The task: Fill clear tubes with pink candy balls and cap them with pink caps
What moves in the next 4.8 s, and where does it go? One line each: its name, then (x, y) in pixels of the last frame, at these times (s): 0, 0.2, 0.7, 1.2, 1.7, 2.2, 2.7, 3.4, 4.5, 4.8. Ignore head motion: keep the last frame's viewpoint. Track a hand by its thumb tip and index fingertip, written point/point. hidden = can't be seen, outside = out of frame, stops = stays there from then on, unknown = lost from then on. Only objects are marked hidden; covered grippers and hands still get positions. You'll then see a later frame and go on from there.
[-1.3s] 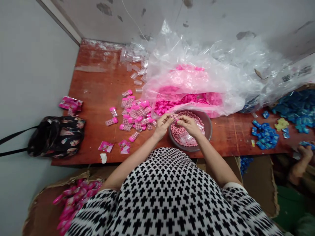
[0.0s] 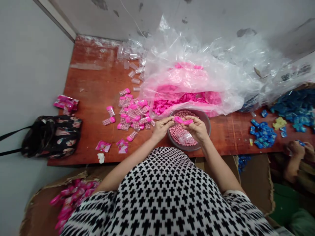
clear candy tube: (173, 120) (176, 126) (160, 126) hidden hidden hidden hidden hidden hidden hidden
pink cap: (183, 121) (182, 127) (166, 126) hidden hidden hidden hidden hidden hidden hidden
clear candy tube: hidden hidden hidden hidden (188, 122) (175, 125) (174, 124) (177, 125) (152, 119) (161, 114)
left hand: (175, 122)/(176, 118) (178, 128)/(180, 126) (160, 128)/(162, 124) (155, 121)/(155, 115) (186, 127)/(188, 122) (177, 127)/(177, 124) (173, 126)/(173, 121) (177, 127)/(179, 124) (153, 118)/(154, 118) (161, 110)/(162, 109)
right hand: (188, 124)/(186, 118) (183, 127)/(180, 124) (175, 129)/(170, 129) (195, 121)/(194, 117) (191, 125)/(188, 121) (189, 118)/(187, 118) (179, 125)/(178, 122) (180, 128)/(179, 126) (166, 106)/(167, 107) (173, 112)/(172, 111)

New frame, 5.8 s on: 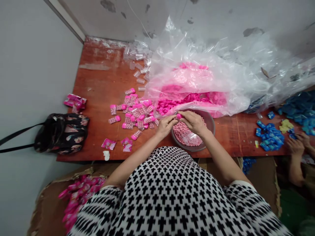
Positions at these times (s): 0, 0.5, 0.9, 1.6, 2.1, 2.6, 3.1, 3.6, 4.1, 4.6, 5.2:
clear candy tube: (175, 118) (178, 122) (172, 117) (177, 124) (178, 126) (175, 125) (144, 107) hidden hidden hidden hidden
pink cap: (179, 116) (181, 122) (182, 118) (182, 124) (183, 125) (180, 125) (149, 104) hidden hidden hidden hidden
clear candy tube: hidden hidden hidden hidden hidden hidden hidden (195, 123) (181, 127) (185, 123) (173, 125)
left hand: (177, 120)/(178, 117) (180, 124)/(183, 121) (175, 119)/(176, 114) (180, 125)/(183, 122) (180, 126)/(183, 123) (179, 127)/(182, 124) (150, 113)/(148, 107) (180, 129)/(182, 125) (174, 125)/(176, 122) (183, 126)/(184, 122) (173, 126)/(175, 123)
right hand: (181, 120)/(177, 114) (184, 125)/(180, 119) (189, 122)/(185, 114) (183, 124)/(181, 124) (185, 122)/(180, 125) (180, 124)/(177, 125) (204, 126)/(204, 125) (198, 121)/(196, 119) (181, 128)/(179, 128) (186, 128)/(186, 121) (178, 116)/(176, 112)

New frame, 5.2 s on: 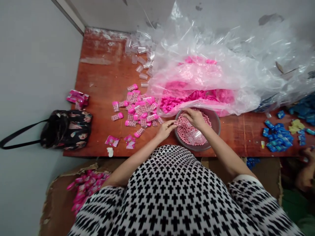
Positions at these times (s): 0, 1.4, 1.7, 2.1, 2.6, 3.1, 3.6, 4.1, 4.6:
clear candy tube: (177, 124) (174, 119) (177, 116) (178, 117) (181, 117) (184, 117) (187, 118) (190, 118) (190, 122)
pink cap: hidden (180, 119) (184, 116) (184, 118) (186, 124) (197, 116) (196, 117) (195, 117) (193, 123)
left hand: (177, 125)/(179, 122) (176, 121)/(178, 116) (176, 119)/(177, 115) (178, 117)/(178, 113) (181, 119)/(182, 113) (184, 120)/(186, 115) (187, 121)/(190, 117) (189, 122)/(191, 118) (190, 124)/(193, 121)
right hand: (182, 115)/(180, 110) (184, 118)/(183, 117) (186, 118)/(183, 112) (183, 121)/(180, 113) (189, 123)/(186, 117) (197, 120)/(193, 112) (196, 124)/(187, 117) (195, 121)/(192, 114) (192, 124)/(191, 123)

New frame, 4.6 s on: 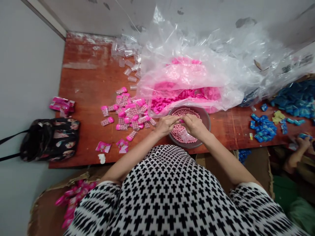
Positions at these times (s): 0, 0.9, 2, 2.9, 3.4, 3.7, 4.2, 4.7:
clear candy tube: (179, 120) (170, 116) hidden hidden hidden hidden hidden hidden
pink cap: (182, 121) (180, 114) hidden hidden hidden hidden hidden hidden
clear candy tube: hidden hidden (184, 120) (180, 123) (167, 125) (178, 123) (178, 122) (164, 127)
left hand: (179, 122)/(182, 119) (174, 117)/(176, 113) unknown
right hand: (181, 122)/(180, 121) (192, 117)/(189, 112) (187, 117)/(185, 115) (182, 123)/(181, 121) (178, 127)/(175, 127) (179, 127)/(179, 124) (181, 126)/(178, 124) (166, 111)/(165, 110)

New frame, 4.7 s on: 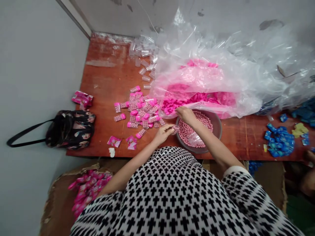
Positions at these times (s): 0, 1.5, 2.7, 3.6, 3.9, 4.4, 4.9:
clear candy tube: (174, 129) (159, 119) (172, 121) (148, 111) hidden hidden hidden
pink cap: hidden (165, 104) (182, 121) (154, 110) hidden hidden hidden
clear candy tube: hidden hidden hidden hidden (202, 128) (195, 123) (187, 123)
left hand: (174, 129)/(176, 126) (159, 118)/(159, 115) (176, 123)/(176, 118) (153, 114)/(152, 109) (162, 122)/(162, 117) (192, 126)/(193, 125) (186, 122)/(187, 121)
right hand: (177, 113)/(176, 111) (167, 108)/(166, 106) (189, 124)/(186, 118) (199, 125)/(202, 123) (200, 127)/(204, 126) (197, 126)/(197, 122) (189, 124)/(189, 122)

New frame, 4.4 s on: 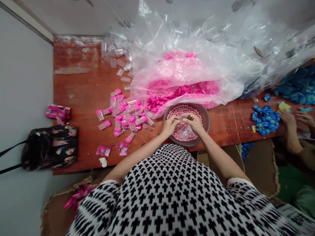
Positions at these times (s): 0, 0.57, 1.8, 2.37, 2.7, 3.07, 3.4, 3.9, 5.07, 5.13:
clear candy tube: (181, 118) (173, 119) (173, 119) (168, 121) (156, 121) (152, 118) (155, 118) (163, 121) (164, 126) (165, 126)
pink cap: hidden hidden hidden hidden hidden (153, 106) (157, 115) (166, 120) (169, 125) (169, 125)
left hand: (179, 121)/(181, 119) (173, 118)/(174, 117) (173, 121)/(173, 117) (167, 123)/(170, 119) (156, 121)/(158, 117) (152, 120)/(153, 116) (155, 120)/(156, 116) (163, 123)/(166, 120) (167, 126)/(170, 123) (167, 127)/(171, 124)
right hand: (183, 120)/(183, 116) (175, 120)/(176, 117) (175, 124)/(176, 117) (174, 120)/(175, 119) (157, 107)/(157, 107) (154, 107)/(154, 107) (159, 116)/(155, 113) (168, 123)/(164, 120) (169, 125)/(168, 125) (170, 125)/(168, 126)

